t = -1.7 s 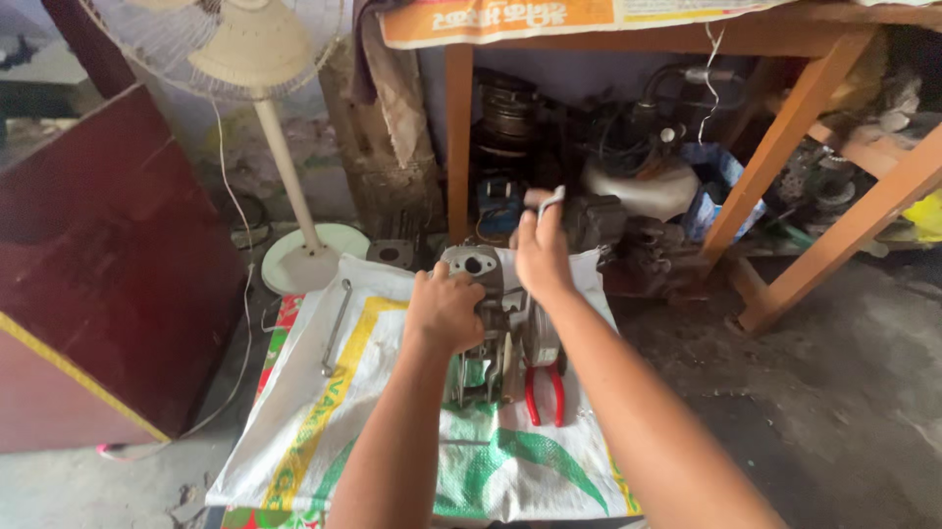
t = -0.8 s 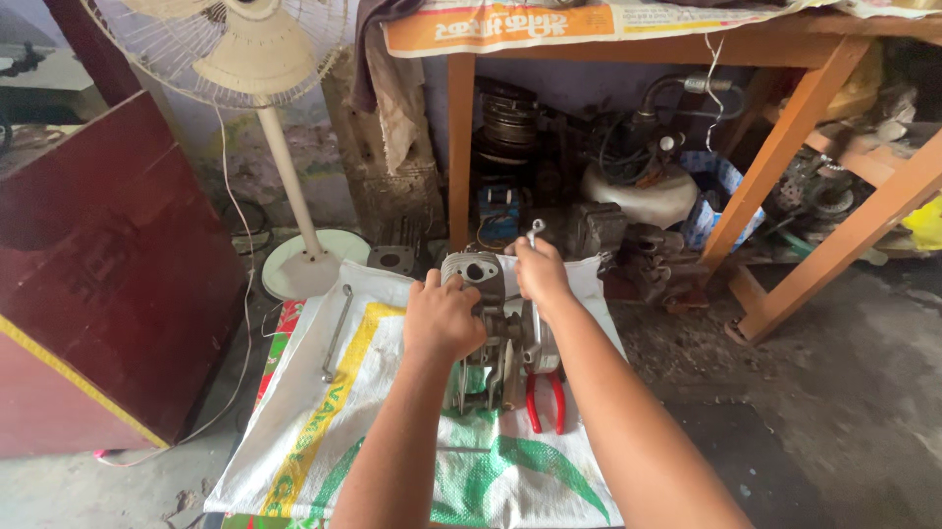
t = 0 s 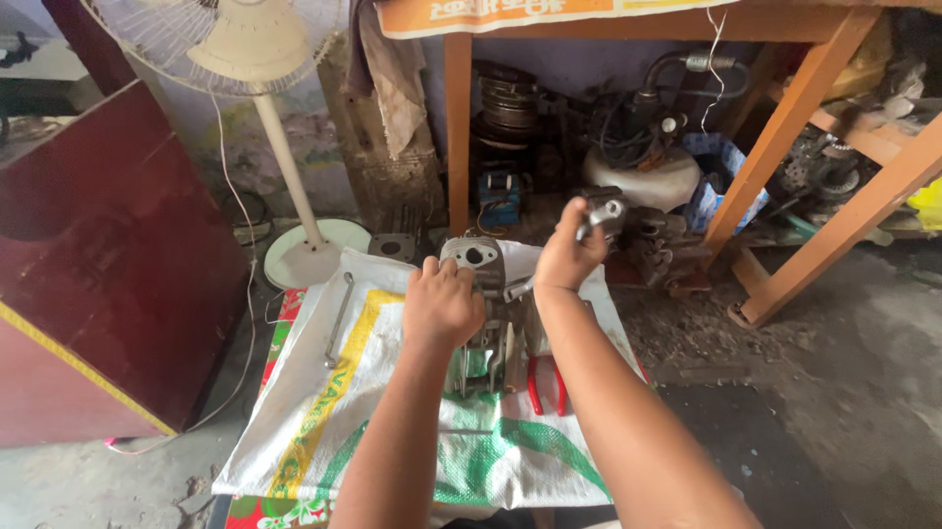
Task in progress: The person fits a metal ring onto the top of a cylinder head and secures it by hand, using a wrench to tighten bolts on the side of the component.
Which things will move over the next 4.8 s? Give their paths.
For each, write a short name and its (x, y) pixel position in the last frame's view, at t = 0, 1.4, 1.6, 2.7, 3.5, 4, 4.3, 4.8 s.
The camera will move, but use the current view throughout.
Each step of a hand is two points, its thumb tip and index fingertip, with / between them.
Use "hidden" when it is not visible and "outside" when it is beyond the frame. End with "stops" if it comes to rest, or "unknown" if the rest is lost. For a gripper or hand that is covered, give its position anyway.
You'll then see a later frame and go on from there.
silver offset ring wrench: (567, 250) (555, 278) (559, 284) (535, 301) (544, 317) stops
left hand: (475, 296)/(464, 286) (477, 296)/(464, 287) (476, 295)/(464, 287) (476, 299)/(464, 289) (477, 300)/(465, 290) (475, 301)/(465, 291) (472, 294)/(464, 283) (516, 328)/(480, 263)
right hand: (579, 203)/(566, 215) (561, 245)/(554, 282) (570, 250)/(560, 286) (531, 278)/(533, 307) (535, 298)/(543, 323) (538, 294)/(538, 319) (531, 284)/(538, 315) (524, 280)/(529, 308)

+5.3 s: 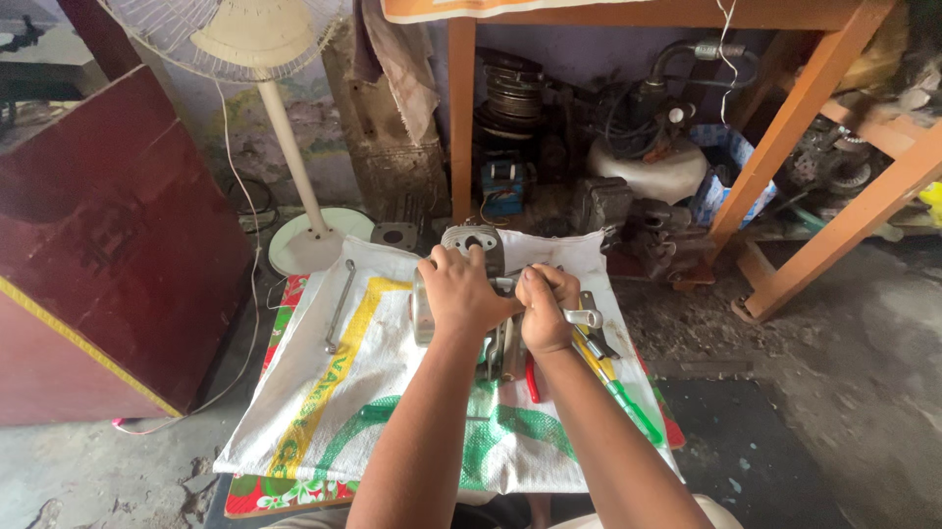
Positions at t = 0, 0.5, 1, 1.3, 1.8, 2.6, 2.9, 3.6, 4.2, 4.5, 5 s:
silver offset ring wrench: (548, 301) (551, 303) (548, 266) (538, 240) (531, 224) (539, 228) (541, 230) (571, 243) (574, 254) (581, 252) (625, 268)
left hand: (522, 301)/(469, 256) (522, 316)/(471, 257) (525, 316)/(471, 256) (527, 322)/(471, 250) (521, 325)/(466, 253) (524, 327)/(470, 252) (525, 327)/(472, 251) (506, 291)/(489, 264) (492, 285)/(490, 268) (493, 281)/(481, 267) (478, 276)/(472, 263)
right hand: (529, 273)/(533, 302) (532, 274)/(534, 303) (526, 226)/(530, 256) (518, 201)/(526, 209) (508, 191)/(515, 203) (513, 201)/(536, 223) (508, 233)/(524, 246) (542, 232)/(558, 253) (543, 238)/(558, 265) (558, 229)/(566, 256) (602, 248)/(613, 267)

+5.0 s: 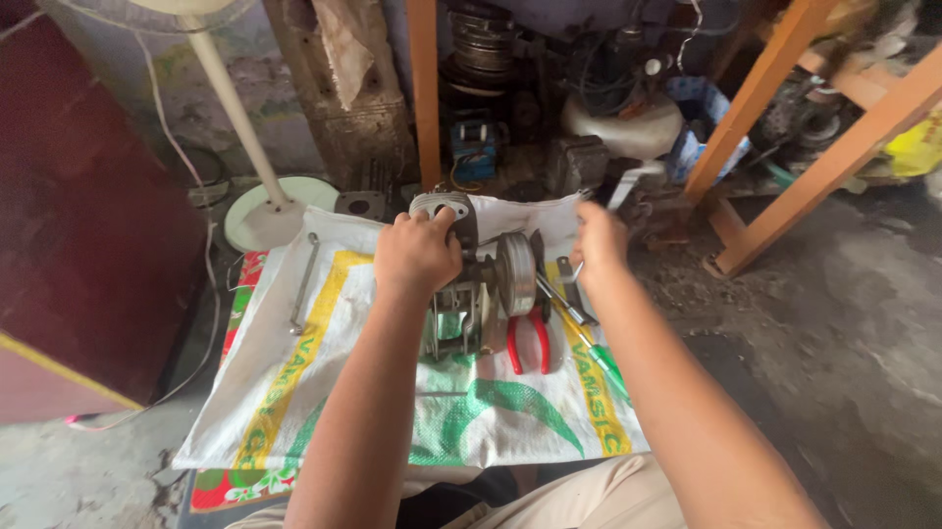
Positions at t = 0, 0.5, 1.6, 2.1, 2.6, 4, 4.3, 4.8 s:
silver offset ring wrench: (603, 225) (562, 290) (564, 289) hidden hidden hidden hidden hidden
right hand: (579, 205)/(591, 224) (556, 305)/(552, 285) (566, 229)/(554, 240) (519, 222)/(523, 213) (502, 234)/(517, 234) (509, 223)/(522, 221) (508, 226)/(518, 227) (521, 237)/(533, 236)

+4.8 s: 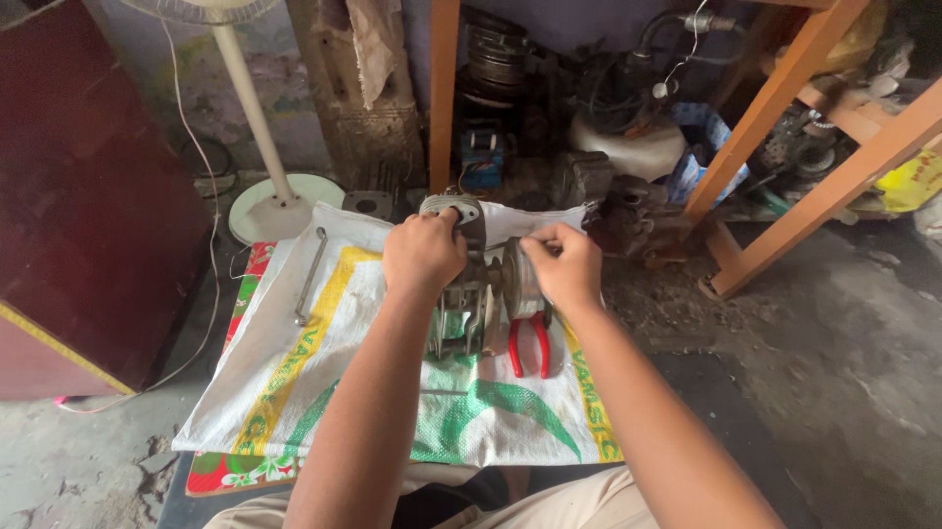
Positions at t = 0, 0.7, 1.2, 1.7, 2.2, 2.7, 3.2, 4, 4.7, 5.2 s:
right hand: (529, 240)/(540, 240) (523, 243)/(539, 239) (519, 243)/(542, 249) (485, 238)/(502, 231) (505, 263)/(502, 244) (510, 252)/(505, 237) (507, 261)/(495, 253) (508, 256)/(501, 243) stops

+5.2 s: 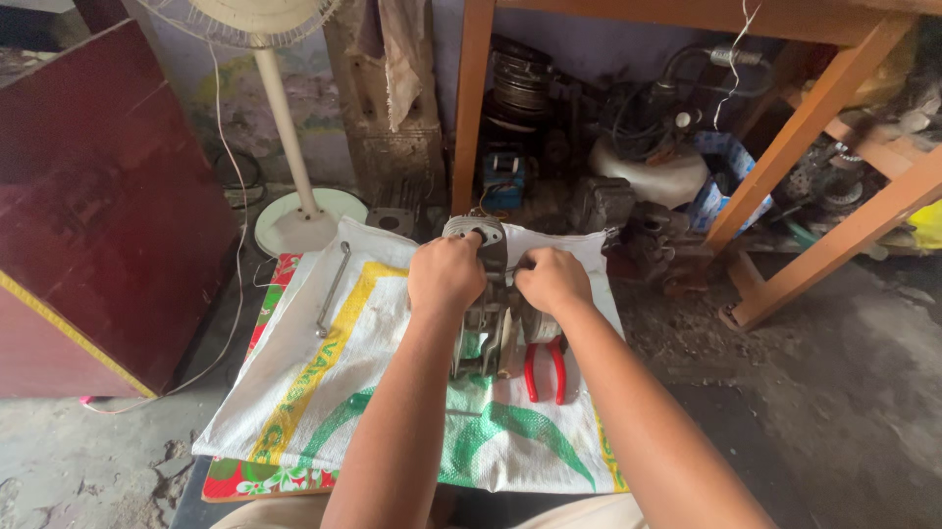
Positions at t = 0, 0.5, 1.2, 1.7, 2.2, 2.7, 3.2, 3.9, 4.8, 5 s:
left hand: (471, 257)/(473, 248) (473, 256)/(471, 250) (472, 257)/(475, 239) (472, 257)/(470, 249) (474, 250)/(474, 240) (475, 252)/(475, 236) (452, 253)/(474, 234) (451, 259)/(461, 243) stops

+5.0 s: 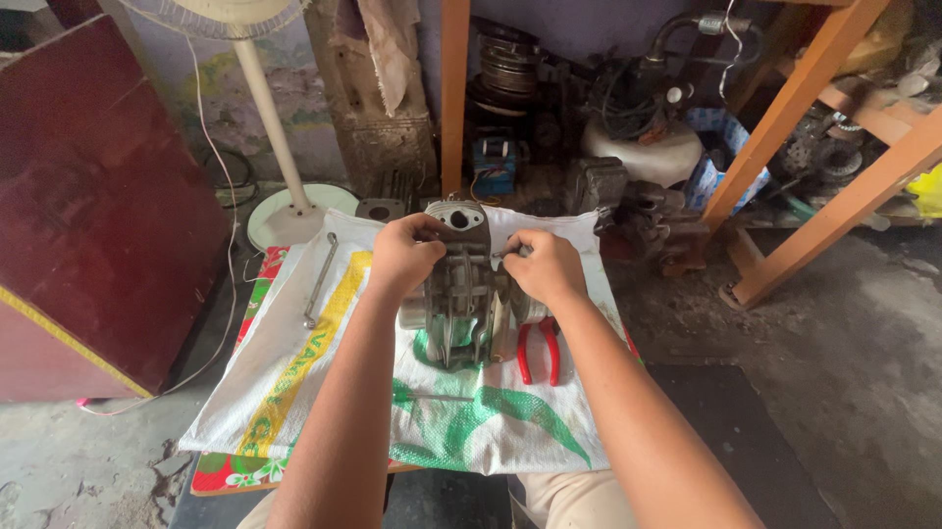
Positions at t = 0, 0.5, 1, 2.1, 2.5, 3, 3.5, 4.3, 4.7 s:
left hand: (437, 247)/(443, 230) (435, 246)/(443, 231) (437, 251)/(444, 237) (441, 255)/(444, 245) (438, 255)/(441, 242) (437, 253)/(442, 242) (439, 253)/(442, 241) (302, 348)/(231, 346) (300, 356)/(228, 381)
right hand: (510, 260)/(510, 253) (508, 263)/(512, 255) (510, 261)/(512, 256) (514, 264)/(517, 259) (512, 256)/(512, 251) (514, 288)/(511, 255) (515, 285)/(514, 264) (614, 304)/(621, 312) (626, 319)/(634, 323)

